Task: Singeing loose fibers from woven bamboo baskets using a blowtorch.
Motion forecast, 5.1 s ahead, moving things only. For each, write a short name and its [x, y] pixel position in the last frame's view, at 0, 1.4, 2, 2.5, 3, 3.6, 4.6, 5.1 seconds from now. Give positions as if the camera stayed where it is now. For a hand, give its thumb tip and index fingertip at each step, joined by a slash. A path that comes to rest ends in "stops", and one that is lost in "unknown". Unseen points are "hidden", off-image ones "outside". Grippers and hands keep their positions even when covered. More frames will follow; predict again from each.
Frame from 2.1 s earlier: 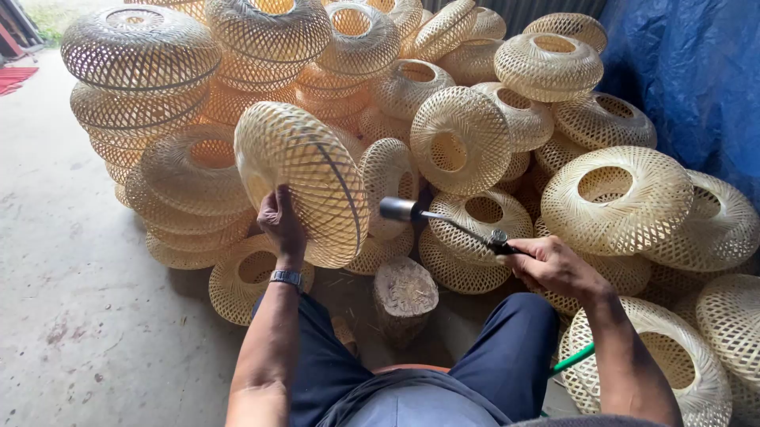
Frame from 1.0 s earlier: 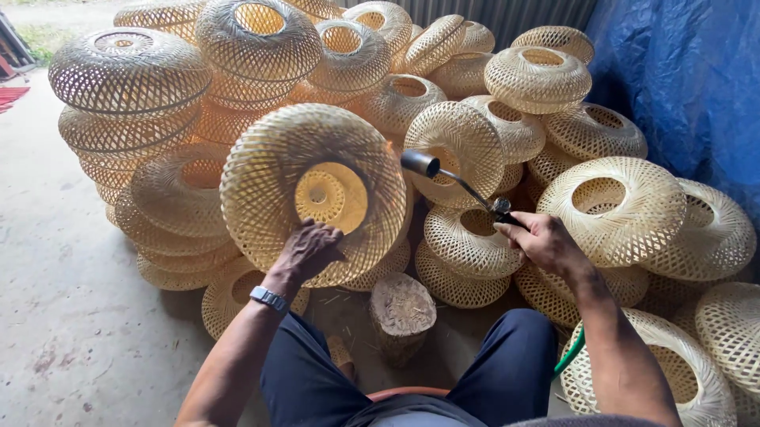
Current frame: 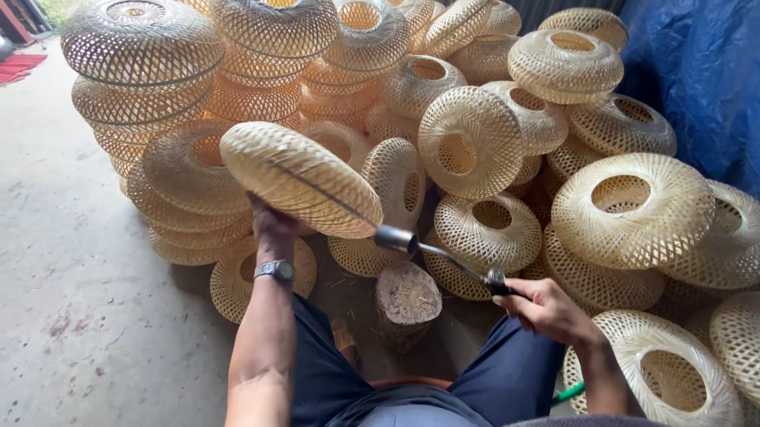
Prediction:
gas blowtorch: [446, 256] [465, 210] [473, 204] [478, 215] [483, 227] [481, 235] [484, 265] [482, 246]
round woven bamboo basket: [197, 166] [197, 166] [197, 166] [203, 151] [223, 184] [276, 258] [403, 254] [405, 266]
left hand: [248, 188]/[267, 173] outside [267, 241]/[252, 219] [255, 202]/[244, 167] [279, 246]/[260, 198] [301, 281]/[294, 260] [400, 324]/[405, 287] [380, 316]/[347, 295]
right hand: [503, 299]/[501, 309] [504, 244]/[500, 234] [519, 237]/[522, 226] unknown

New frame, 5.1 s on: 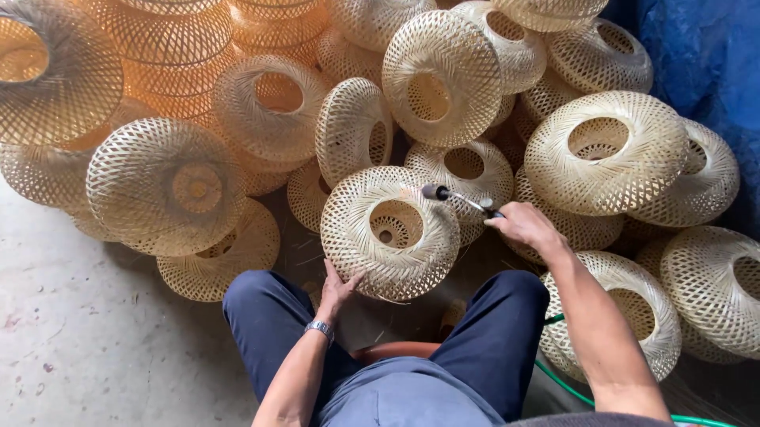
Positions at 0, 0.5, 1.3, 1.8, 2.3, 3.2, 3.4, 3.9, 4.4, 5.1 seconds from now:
gas blowtorch: [463, 200] [426, 192] [429, 195] [434, 201] [483, 213] [467, 220] [453, 220] [456, 221] [451, 236] [458, 227]
round woven bamboo basket: [389, 232] [387, 232] [382, 240] [384, 256] [380, 248] [364, 245] [364, 246] [352, 247] [355, 240] [358, 249]
left hand: [362, 273]/[325, 254] [360, 275]/[326, 252] [403, 269]/[396, 242] [379, 280]/[384, 262] [385, 278]/[383, 255] [368, 280]/[364, 246] [382, 283]/[371, 245] [360, 266]/[355, 247] [357, 277]/[356, 244] [393, 250]/[382, 239]
right hand: [486, 222]/[507, 229] [449, 212]/[466, 215] [446, 214]/[463, 214] [465, 214]/[487, 223] [499, 233]/[522, 240] [490, 241]/[507, 253] [482, 242]/[500, 254] [480, 249]/[497, 260] [480, 267]/[492, 266] [490, 252]/[507, 266]

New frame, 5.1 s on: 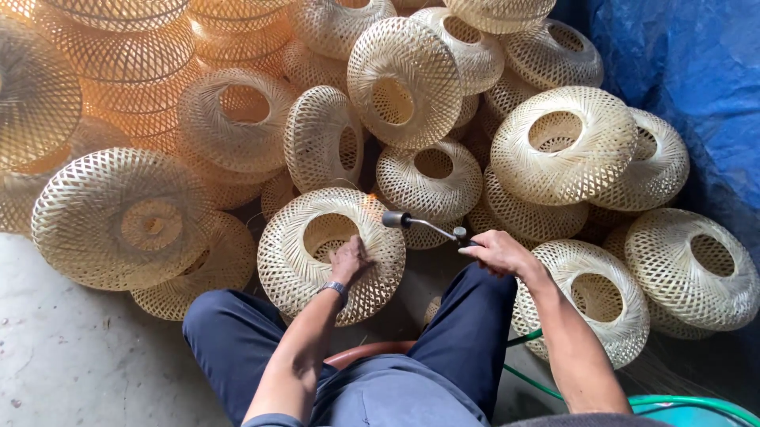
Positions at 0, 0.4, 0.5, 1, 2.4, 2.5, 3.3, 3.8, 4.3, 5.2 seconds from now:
gas blowtorch: [430, 225] [458, 225] [455, 226] [439, 223] [441, 226] [435, 226] [454, 237] [442, 231] [435, 232] [372, 207]
round woven bamboo basket: [331, 256] [343, 245] [343, 246] [330, 251] [329, 247] [331, 251] [327, 248] [336, 249] [343, 253] [342, 261]
left hand: [371, 253]/[359, 243] [363, 279]/[361, 252] [362, 281]/[363, 253] [357, 263]/[357, 247] [355, 286]/[351, 258] [349, 291]/[350, 261] [348, 293]/[341, 255] [367, 276]/[353, 253] [339, 299]/[348, 260] [359, 302]/[354, 264]
right hand: [462, 247]/[480, 260] [485, 250]/[501, 262] [484, 250]/[499, 262] [469, 246]/[484, 258] [466, 251]/[481, 256] [469, 250]/[484, 259] [479, 257]/[496, 261] [468, 253]/[485, 259] [467, 249]/[482, 256] [397, 227]/[412, 229]

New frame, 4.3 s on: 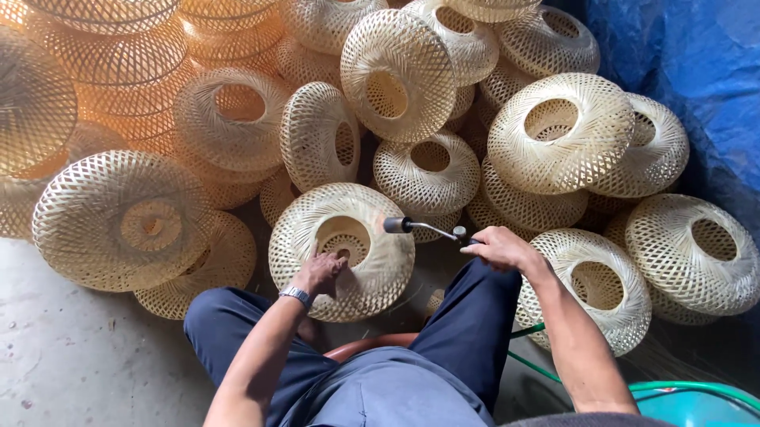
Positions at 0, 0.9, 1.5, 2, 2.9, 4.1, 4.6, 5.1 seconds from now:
gas blowtorch: [432, 229] [369, 206] [368, 253] [365, 255] [367, 250] [373, 251] stops
left hand: [338, 297]/[347, 259] [358, 300]/[352, 263] [334, 278]/[340, 266] [346, 293]/[344, 263] [367, 282]/[354, 260] [350, 300]/[349, 265] [346, 298]/[346, 260] [355, 301]/[351, 260]
right hand: [464, 246]/[479, 253] [394, 225]/[409, 226] [396, 281]/[404, 280] [389, 284]/[397, 274] [388, 275]/[397, 271] [392, 272]/[400, 268] stops

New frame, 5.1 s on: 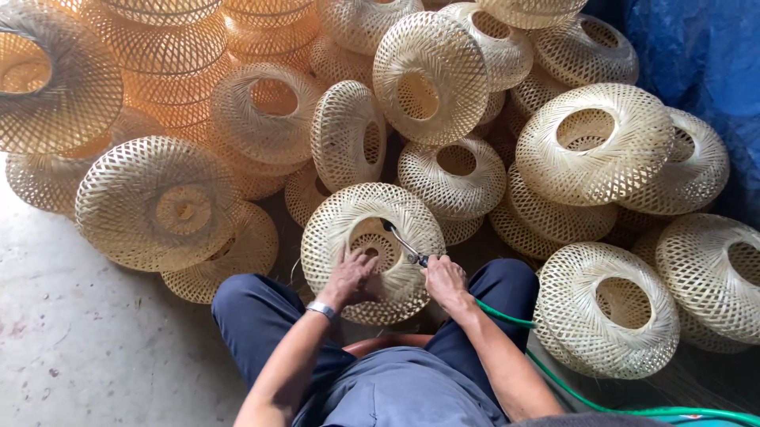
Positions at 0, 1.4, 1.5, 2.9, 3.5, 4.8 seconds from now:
gas blowtorch: [406, 244] [408, 182] [402, 194] [394, 186] [409, 168] [399, 181]
round woven bamboo basket: [373, 253] [367, 148] [365, 145] [379, 147] [355, 159] [384, 154]
left hand: [380, 295]/[379, 254] [347, 219]/[347, 209] [346, 218]/[346, 209] [355, 225]/[362, 217] [378, 224]/[389, 210] [359, 236]/[381, 222]
right hand: [423, 269]/[433, 265] [441, 198]/[446, 203] [439, 200]/[445, 205] [427, 202]/[432, 219] [435, 202]/[441, 184] [427, 196]/[425, 211]

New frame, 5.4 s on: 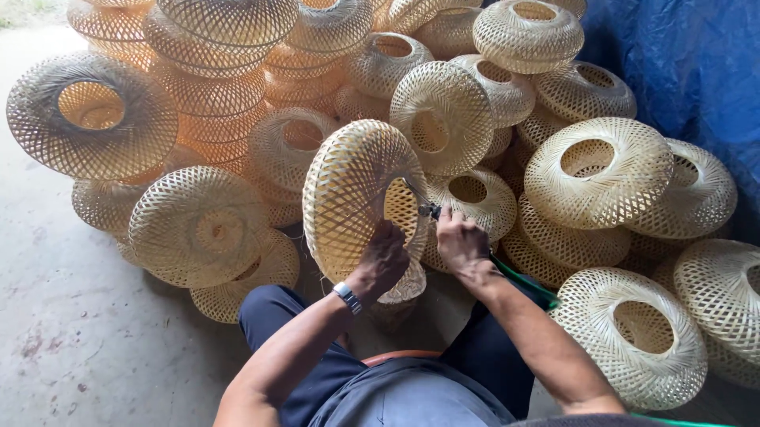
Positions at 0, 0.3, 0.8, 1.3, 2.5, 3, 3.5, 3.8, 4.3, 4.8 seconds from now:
gas blowtorch: [420, 202] [418, 204] [419, 217] [421, 221] [469, 239] [458, 236] [440, 229] stops
round woven bamboo basket: [366, 203] [360, 197] [356, 196] [369, 198] [342, 229] [341, 218] [322, 208] [323, 210] [314, 181] [316, 186]
left hand: [407, 256]/[400, 253] [394, 240]/[395, 243] [383, 259]/[379, 252] [382, 267]/[380, 256] [365, 268]/[362, 242] [314, 191]/[326, 204] [297, 203]/[303, 205] [297, 204]/[303, 205] [278, 195]/[292, 198] [280, 189]/[294, 194]
right hand: [445, 219]/[448, 203] [444, 214]/[451, 219] [446, 235]/[451, 238] [445, 237]/[448, 241] [516, 265]/[516, 277] [504, 281]/[499, 290] [476, 273]/[471, 277] [474, 273]/[468, 275] [479, 272]/[473, 278] [476, 275]/[477, 287]

